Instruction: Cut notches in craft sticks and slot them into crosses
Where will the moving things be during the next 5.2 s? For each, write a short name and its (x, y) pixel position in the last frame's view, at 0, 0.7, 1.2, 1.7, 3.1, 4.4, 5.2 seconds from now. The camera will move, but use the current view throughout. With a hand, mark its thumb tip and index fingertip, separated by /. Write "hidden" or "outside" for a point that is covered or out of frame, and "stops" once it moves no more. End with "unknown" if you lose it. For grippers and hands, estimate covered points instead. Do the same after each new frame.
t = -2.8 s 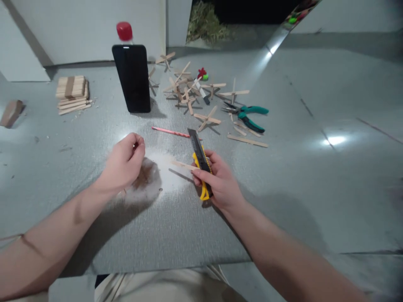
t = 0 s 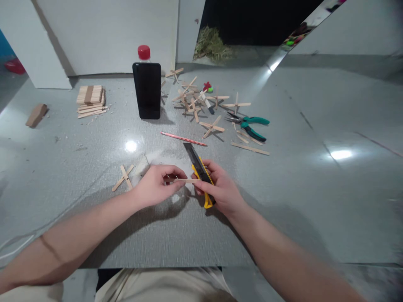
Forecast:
yellow and black utility knife: (201, 174) (201, 174) (201, 174) (208, 166) (237, 197) (211, 196) (205, 198)
wooden craft stick: (184, 180) (184, 181) (184, 180) (178, 178) (173, 180) (176, 182) (176, 185)
left hand: (182, 182)/(186, 183) (180, 182)/(187, 182) (180, 180)/(184, 181) (169, 179)/(173, 182) (167, 167)/(171, 171) (172, 175)/(172, 183) (173, 176)/(171, 183)
right hand: (193, 182)/(197, 169) (193, 182)/(197, 169) (193, 180)/(196, 168) (200, 171)/(206, 160) (216, 191)/(216, 192) (200, 195)/(188, 183) (192, 195)/(182, 181)

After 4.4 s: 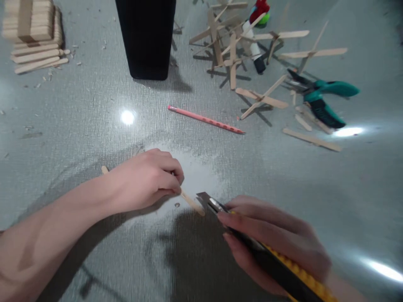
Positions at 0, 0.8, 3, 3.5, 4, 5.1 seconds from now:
yellow and black utility knife: (268, 258) (249, 250) (215, 272) (263, 280) (345, 294) (337, 273)
wooden craft stick: (186, 197) (186, 199) (188, 198) (194, 210) (202, 224) (217, 228)
left hand: (181, 186)/(179, 195) (182, 184)/(177, 192) (174, 185)/(176, 196) (183, 196)/(180, 204) unknown
right hand: (231, 230)/(218, 220) (213, 221)/(201, 207) (203, 236)/(186, 227) unknown

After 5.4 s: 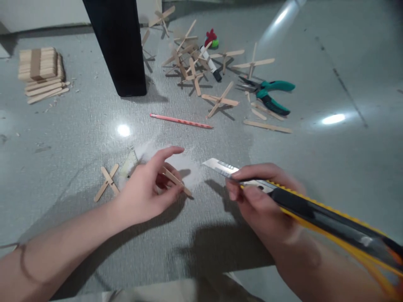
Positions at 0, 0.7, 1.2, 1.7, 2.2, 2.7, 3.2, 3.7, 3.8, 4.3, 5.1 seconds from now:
yellow and black utility knife: (258, 213) (239, 222) (224, 218) (217, 215) (208, 216) (211, 215) (207, 213) (208, 212) (208, 212) (207, 211) (251, 209)
wooden craft stick: (176, 180) (174, 175) (173, 173) (172, 172) (173, 172) (174, 172) (174, 171) (174, 172) (174, 171) (174, 170) (173, 176)
left hand: (180, 187)/(183, 160) (165, 182)/(173, 181) (165, 180)/(172, 179) (165, 181)/(170, 177) (165, 185)/(173, 175) (167, 186)/(174, 177) (170, 184)/(177, 180) (171, 184)/(174, 178) (171, 183)/(174, 178) (170, 185)/(175, 178) (166, 169)/(174, 173)

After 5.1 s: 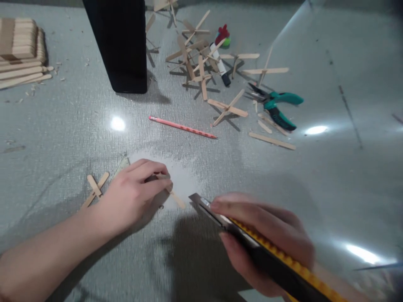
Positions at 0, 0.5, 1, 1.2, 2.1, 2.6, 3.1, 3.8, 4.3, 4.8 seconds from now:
yellow and black utility knife: (268, 256) (240, 233) (234, 233) (228, 240) (216, 243) (211, 246) (214, 245) (219, 242) (214, 249) (225, 245)
wooden craft stick: (171, 192) (172, 193) (172, 195) (173, 195) (173, 196) (173, 197) (174, 199) stops
left hand: (164, 184)/(172, 187) (166, 183)/(171, 188) (167, 183)/(168, 190) (165, 187)/(168, 193) (164, 186)/(164, 196) (161, 185)/(159, 196) (161, 184)/(161, 194) (162, 184)/(159, 197) stops
right hand: (221, 226)/(211, 213) (196, 205)/(183, 200) (194, 206)/(182, 202) (192, 208)/(180, 206) (187, 214)/(177, 213) (186, 215)/(176, 215) unknown

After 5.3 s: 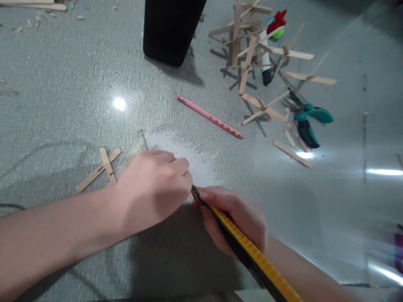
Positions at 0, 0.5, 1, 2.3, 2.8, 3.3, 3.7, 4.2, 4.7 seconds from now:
yellow and black utility knife: (246, 249) (249, 252) (252, 255) (246, 252) (246, 255) (246, 258) (245, 256) stops

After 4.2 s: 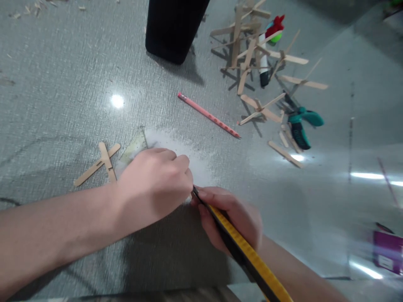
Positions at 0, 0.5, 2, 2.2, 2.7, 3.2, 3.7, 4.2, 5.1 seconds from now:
yellow and black utility knife: (241, 248) (238, 248) (280, 250) (285, 250) (282, 268) (260, 260) (247, 249) (245, 247) (229, 244)
wooden craft stick: (192, 195) (192, 196) (185, 183) (188, 187) (191, 176) (191, 182) stops
left hand: (176, 169)/(169, 185) (175, 170)/(168, 185) (179, 169)/(176, 173) (181, 174)/(175, 177) (176, 180)/(184, 178) (182, 188)/(180, 189) (183, 191)/(185, 187) (180, 191)/(184, 186) (188, 191)/(188, 186)
right hand: (203, 209)/(198, 200) (201, 209)/(198, 200) (223, 202)/(221, 190) (231, 198)/(228, 188) (225, 210)/(224, 204) (213, 208)/(211, 201) (211, 208)/(208, 199) (211, 209)/(207, 199) (209, 213)/(201, 204)

